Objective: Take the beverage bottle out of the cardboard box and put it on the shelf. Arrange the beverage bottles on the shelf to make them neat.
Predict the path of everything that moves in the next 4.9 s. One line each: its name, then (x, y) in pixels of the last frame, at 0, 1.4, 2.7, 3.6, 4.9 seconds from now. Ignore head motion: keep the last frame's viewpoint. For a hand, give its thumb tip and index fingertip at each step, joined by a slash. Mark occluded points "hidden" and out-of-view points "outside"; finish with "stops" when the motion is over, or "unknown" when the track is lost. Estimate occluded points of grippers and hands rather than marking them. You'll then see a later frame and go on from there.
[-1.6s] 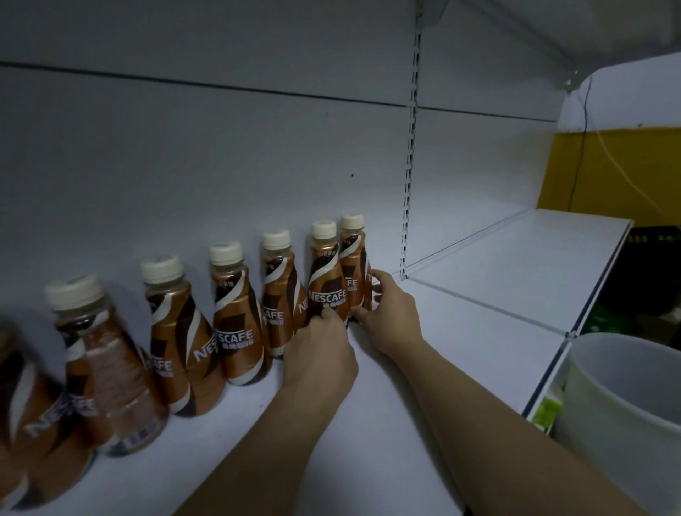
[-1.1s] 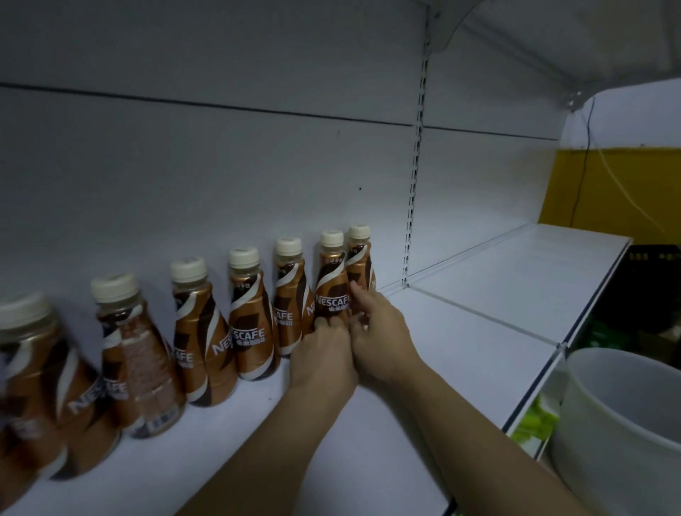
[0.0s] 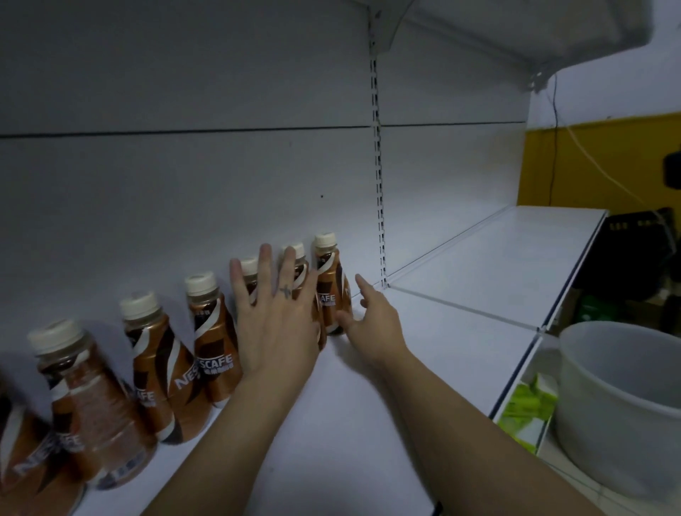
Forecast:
left hand: (319, 319)/(310, 258) (363, 314)/(332, 253) outside outside outside
right hand: (336, 308)/(354, 277) (374, 308)/(402, 238) outside outside outside

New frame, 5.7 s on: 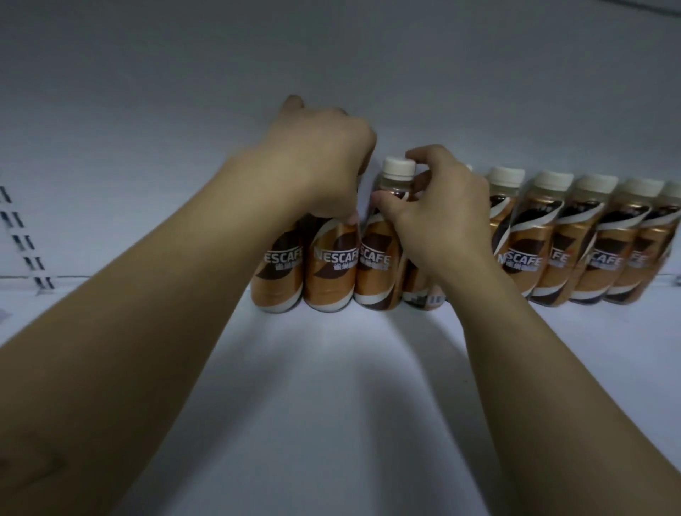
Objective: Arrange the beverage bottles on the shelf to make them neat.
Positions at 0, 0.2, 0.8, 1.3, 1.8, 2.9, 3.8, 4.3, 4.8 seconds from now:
brown Nescafe bottle: (331, 253) (330, 254) (327, 255) (328, 253) (364, 213) stops
brown Nescafe bottle: (382, 239) (383, 240) (382, 240) (390, 258) stops
brown Nescafe bottle: (424, 282) (424, 282) (424, 282) (424, 282) (424, 282) (444, 250) (447, 252) (492, 200) (492, 200)
brown Nescafe bottle: (498, 213) (498, 213) (498, 213) (498, 213) (498, 213) (489, 241) (490, 243) (500, 258) (500, 258)
brown Nescafe bottle: (532, 236) (532, 236) (532, 236) (532, 236) (532, 236) (532, 236) (532, 236) (532, 236) (542, 247)
left hand: (360, 212)/(358, 169) (362, 212)/(360, 167) (359, 210)/(357, 166) (354, 203)/(358, 164) (461, 184)/(488, 136) (487, 192)/(454, 160) (464, 201)/(453, 161) (534, 180)/(521, 120) (569, 200)/(566, 168)
right hand: (374, 190)/(406, 151) (383, 193)/(408, 147) (392, 198)/(401, 155) (393, 166)/(437, 90) (513, 160)/(533, 145) (500, 199)/(502, 162) (492, 194)/(511, 156) (590, 114)/(598, 92) (560, 203)/(601, 184)

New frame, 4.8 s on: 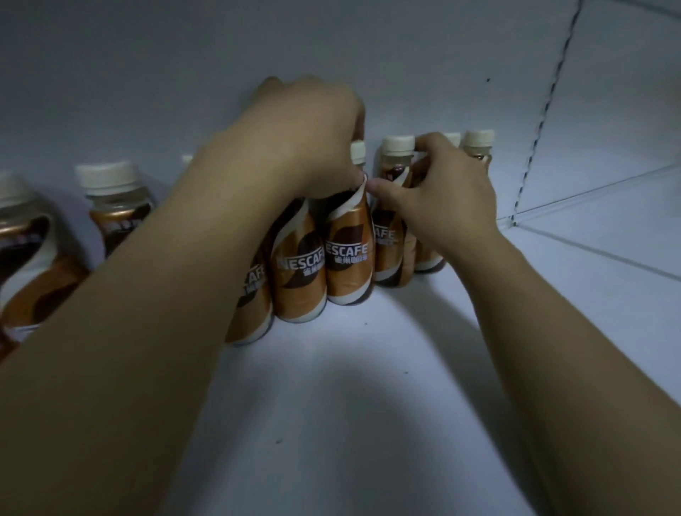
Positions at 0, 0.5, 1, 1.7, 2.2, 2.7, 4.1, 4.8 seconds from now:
brown Nescafe bottle: (348, 234) (336, 233) (340, 231) (345, 234) (369, 227) hidden hidden hidden
brown Nescafe bottle: (430, 250) (430, 250) (430, 250) (430, 250) (430, 250) (430, 250) (439, 219) (437, 222)
brown Nescafe bottle: (479, 154) (479, 154) (479, 154) (479, 154) (479, 154) (479, 154) (470, 198) (468, 198)
left hand: (368, 172)/(359, 135) (396, 170)/(359, 135) (378, 161)/(342, 140) (381, 161)/(341, 140) (384, 166)/(340, 139) (461, 141)/(458, 93) (445, 163)/(441, 142) (448, 167)/(434, 131)
right hand: (367, 176)/(405, 146) (376, 180)/(404, 150) (391, 190)/(400, 151) (376, 182)/(397, 150) (375, 179)/(399, 141) (537, 111)/(548, 105) (465, 199)/(469, 183) (462, 198)/(466, 183)

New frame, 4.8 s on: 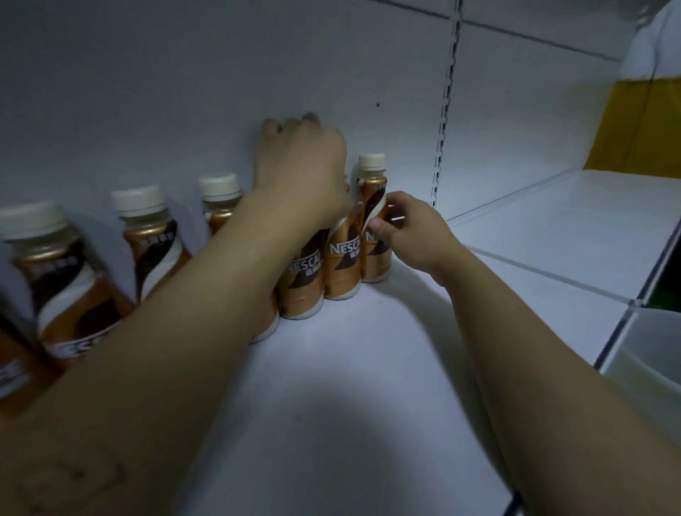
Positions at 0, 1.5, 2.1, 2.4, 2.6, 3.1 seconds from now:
brown Nescafe bottle: (16, 367) (16, 367) (16, 367) outside (0, 344) outside
brown Nescafe bottle: (342, 247) (310, 244) stops

